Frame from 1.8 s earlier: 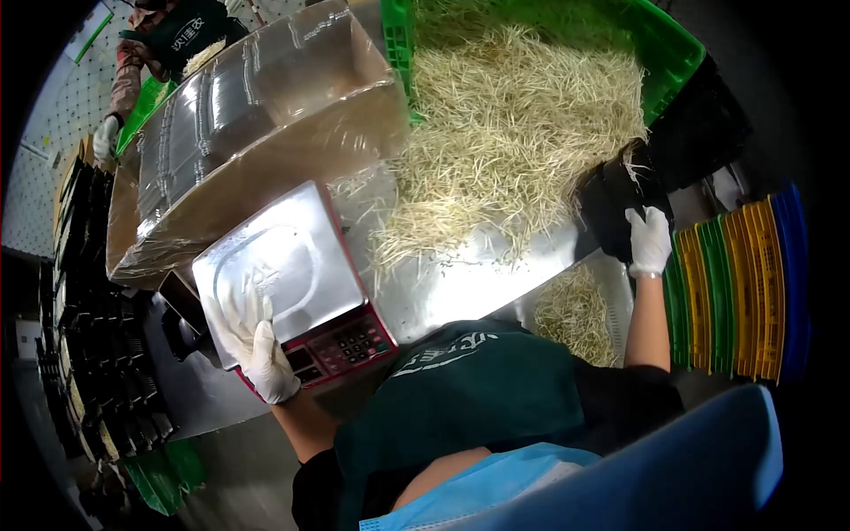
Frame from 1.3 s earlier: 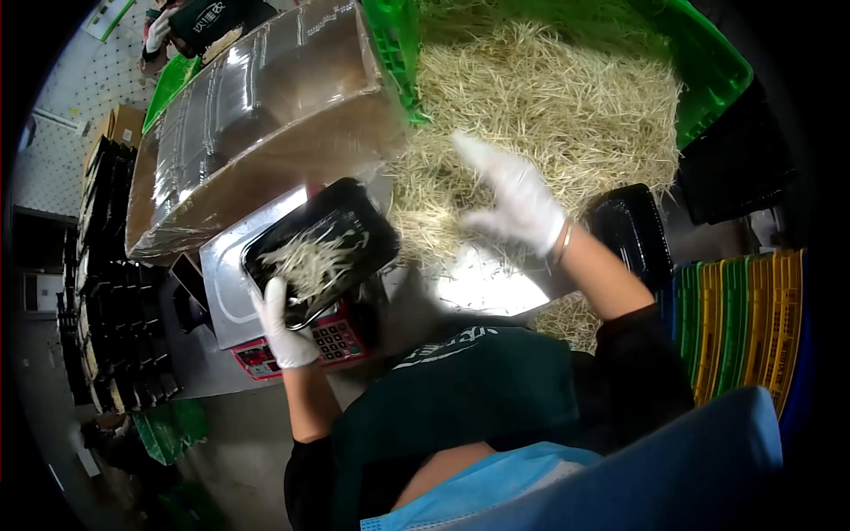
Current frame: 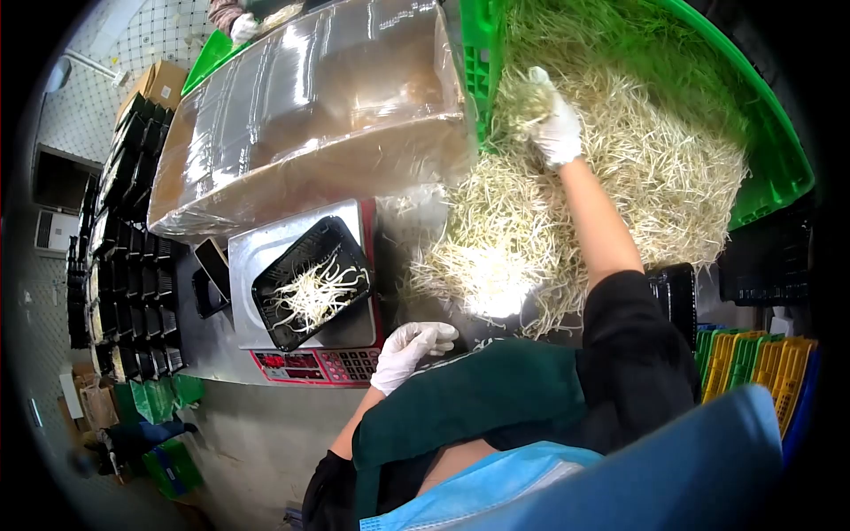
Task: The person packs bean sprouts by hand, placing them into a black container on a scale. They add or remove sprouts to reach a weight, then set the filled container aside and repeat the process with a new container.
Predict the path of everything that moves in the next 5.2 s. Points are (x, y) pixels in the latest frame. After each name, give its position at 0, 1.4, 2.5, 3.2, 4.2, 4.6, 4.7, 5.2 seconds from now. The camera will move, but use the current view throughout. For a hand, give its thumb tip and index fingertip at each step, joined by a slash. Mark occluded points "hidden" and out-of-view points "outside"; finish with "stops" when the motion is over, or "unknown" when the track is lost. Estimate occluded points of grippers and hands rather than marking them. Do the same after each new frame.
black plastic sprout container: (312, 283) (404, 276) (324, 289) (305, 285) stops
bunch of bean sprouts: (523, 104) (411, 263) (340, 283) (313, 281) stops
left hand: (428, 331)/(446, 329) (375, 290)/(362, 240) (319, 304)/(304, 262) (348, 314)/(310, 259) (489, 289)/(490, 232) (473, 291)/(424, 234) (469, 284)/(432, 232) (462, 337)/(471, 287)
right hand: (515, 113)/(535, 70) (428, 271)/(397, 239) (370, 266)/(356, 250) (555, 159)/(518, 110) (506, 298)/(506, 232) (479, 212)/(496, 148) (485, 221)/(493, 166) (503, 259)/(496, 198)

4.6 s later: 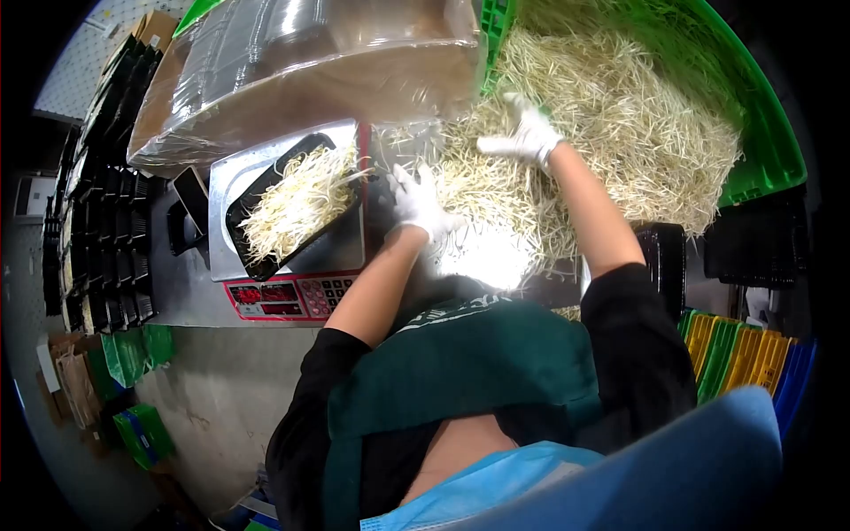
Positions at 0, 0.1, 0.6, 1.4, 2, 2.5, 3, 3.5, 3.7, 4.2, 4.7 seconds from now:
black plastic sprout container: (292, 206) (292, 206) (292, 206) (292, 206) (292, 206) (293, 206) (278, 218) (284, 220) (272, 225) (292, 214) (253, 236)
bunch of bean sprouts: (299, 202) (299, 202) (299, 202) (299, 202) (299, 202) (311, 200) (301, 206) (291, 213) (268, 233) (307, 207) (254, 233)
bunch of bean sprouts: hidden hidden hidden hidden (444, 235) (407, 148) hidden hidden hidden hidden hidden
left hand: (467, 225)/(420, 164) (463, 218)/(429, 162) (454, 272)/(469, 216) (437, 227)/(454, 185) (418, 262)/(415, 255) (275, 225)/(266, 184) (264, 221)/(238, 169) (286, 220)/(261, 169) (216, 206)/(210, 175) (305, 235)/(268, 171) (234, 248)/(200, 192)
right hand: (479, 146)/(499, 91) (485, 155)/(496, 105) (503, 189)/(499, 131) (552, 190)/(541, 148) (455, 243)/(467, 177) (414, 204)/(414, 94) (293, 251)/(271, 208) (283, 260)/(242, 181) (268, 261)/(232, 220) (331, 210)/(296, 179) (460, 222)/(460, 180)

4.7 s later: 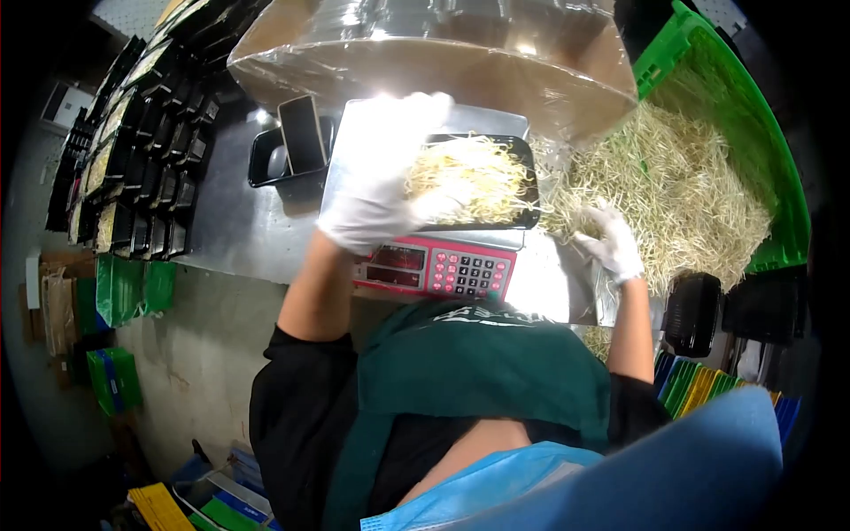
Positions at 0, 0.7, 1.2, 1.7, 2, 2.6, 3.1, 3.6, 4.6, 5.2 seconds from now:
black plastic sprout container: (465, 182) (437, 216) (471, 192) (468, 197) (467, 196) (474, 186) (475, 186) (475, 186) (472, 183) (461, 179)
clear plastic lid: hidden hidden hidden hidden hidden outside (631, 24) (477, 174) (472, 180) (461, 176)
bunch of bean sprouts: (467, 181) (458, 217) (494, 196) (468, 197) (478, 191) (495, 181) (475, 186) (475, 186) (471, 183) (451, 182)
left hand: (454, 185)/(446, 109) (458, 244)/(447, 175) (495, 233)/(484, 135) (440, 211)/(414, 146) (489, 222)/(485, 137) (503, 214)/(473, 120) (384, 201)/(331, 145) (393, 99)/(420, 105) (410, 172)/(413, 158) (481, 257)/(493, 276)
right hand: (583, 236)/(591, 202) (497, 129)/(495, 117) (563, 179)/(567, 149) (554, 234)/(586, 197) (472, 184)/(475, 155) (474, 14)/(475, 13) (642, 40)/(648, 22) (542, 140)/(530, 134) (538, 188)/(536, 211) (445, 114)/(472, 90)

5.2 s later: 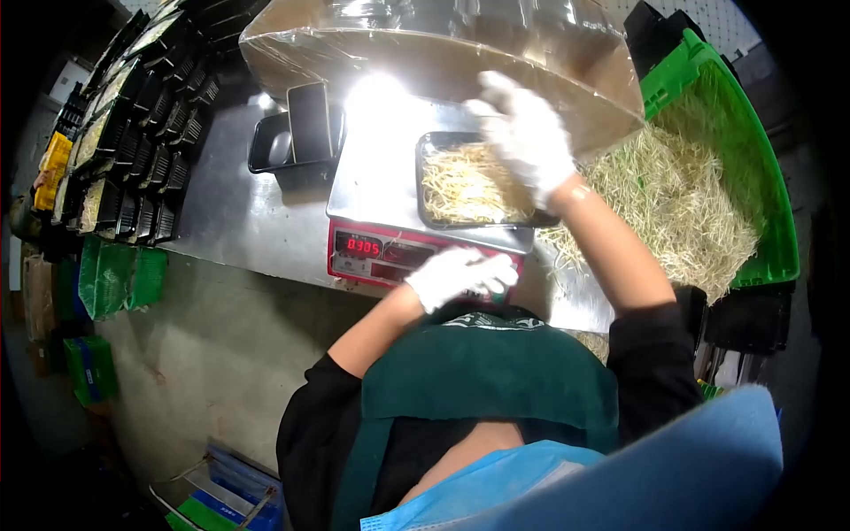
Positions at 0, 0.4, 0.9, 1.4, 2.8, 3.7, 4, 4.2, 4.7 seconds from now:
black plastic sprout container: (485, 181) (482, 179) (461, 178) (331, 169) hidden hidden hidden hidden hidden
clear plastic lid: (485, 178) (482, 175) (461, 175) (331, 165) hidden hidden hidden hidden hidden
black plastic sprout container: hidden hidden hidden hidden (577, 240) (510, 169) stops
bunch of bean sprouts: (474, 183) (464, 188) (460, 179) (334, 170) hidden hidden hidden hidden hidden
bunch of bean sprouts: hidden hidden hidden hidden hidden hidden (682, 202) (678, 201) (651, 205)
left hand: (496, 259)/(503, 279) (512, 231)/(523, 255) (472, 304)/(474, 305) (318, 205)/(322, 194) (581, 226)/(562, 187) (553, 255)/(545, 216) (567, 213)/(553, 178) (575, 219)/(552, 188) (587, 279)/(595, 223)
right hand: (478, 115)/(502, 95) (424, 127)/(453, 105) (690, 273)/(713, 271) (669, 295)/(666, 286) (588, 290)/(585, 273) (690, 205)/(693, 167) (691, 213)/(681, 192) (683, 212)/(682, 192) (658, 278)/(667, 231)

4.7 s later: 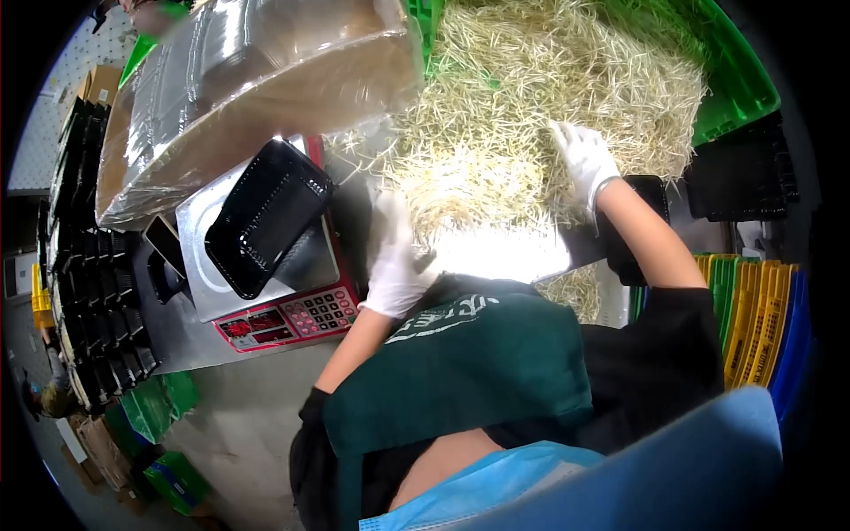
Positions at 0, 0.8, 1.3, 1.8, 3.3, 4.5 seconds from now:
black plastic sprout container: (268, 218) (268, 218) (268, 218) (268, 218) (379, 217) (280, 243)
bunch of bean sprouts: (502, 109) (446, 154) (473, 137) (451, 134) (429, 194) (299, 233)
left hand: (440, 254)/(403, 195) (445, 216)/(406, 138) (412, 170)/(394, 129) (438, 215)/(454, 174) (332, 195)/(319, 146) (307, 261)/(271, 209)
right hand: (573, 188)/(555, 123) (470, 181)/(461, 116) (513, 141)/(491, 109) (472, 154)/(446, 106) (467, 186)/(428, 122) (334, 223)/(293, 203)

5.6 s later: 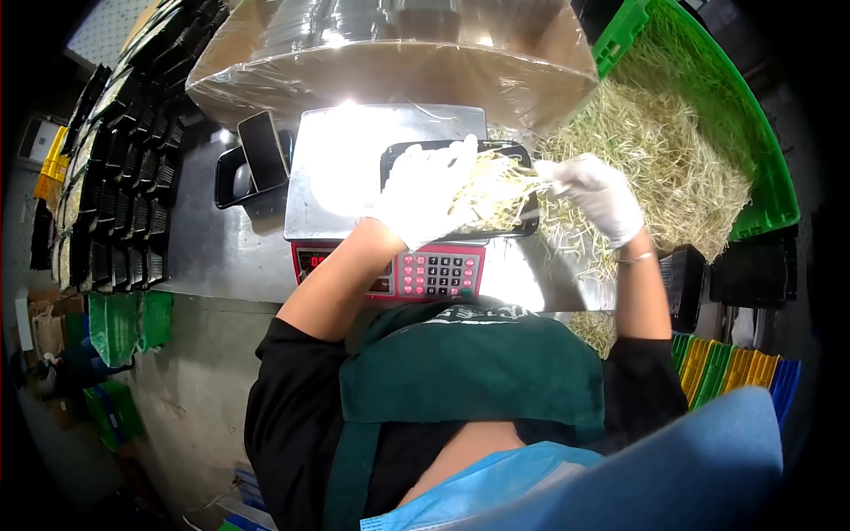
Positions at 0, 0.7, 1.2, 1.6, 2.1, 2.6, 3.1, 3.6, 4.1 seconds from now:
black plastic sprout container: (460, 190) (453, 190) (427, 210) (427, 210) (440, 208) (448, 169) stops
bunch of bean sprouts: (489, 190) (468, 191) (427, 210) (427, 210) (450, 208) (461, 173) (451, 170) stops
left hand: (473, 211)/(466, 144) (475, 222)/(463, 149) (337, 151)/(336, 126) (378, 145)/(388, 133) (415, 211)/(414, 177) (456, 181)/(454, 126) (550, 247)/(555, 220) (552, 260)/(548, 243) (685, 390)/(692, 393)
right hand: (558, 186)/(551, 169) (467, 197)/(468, 149) (441, 117)/(436, 113) (562, 254)/(580, 210) (469, 232)/(490, 150) (674, 190)/(679, 181) (695, 152)/(708, 146) (644, 186)/(632, 166) (592, 215)/(591, 176)

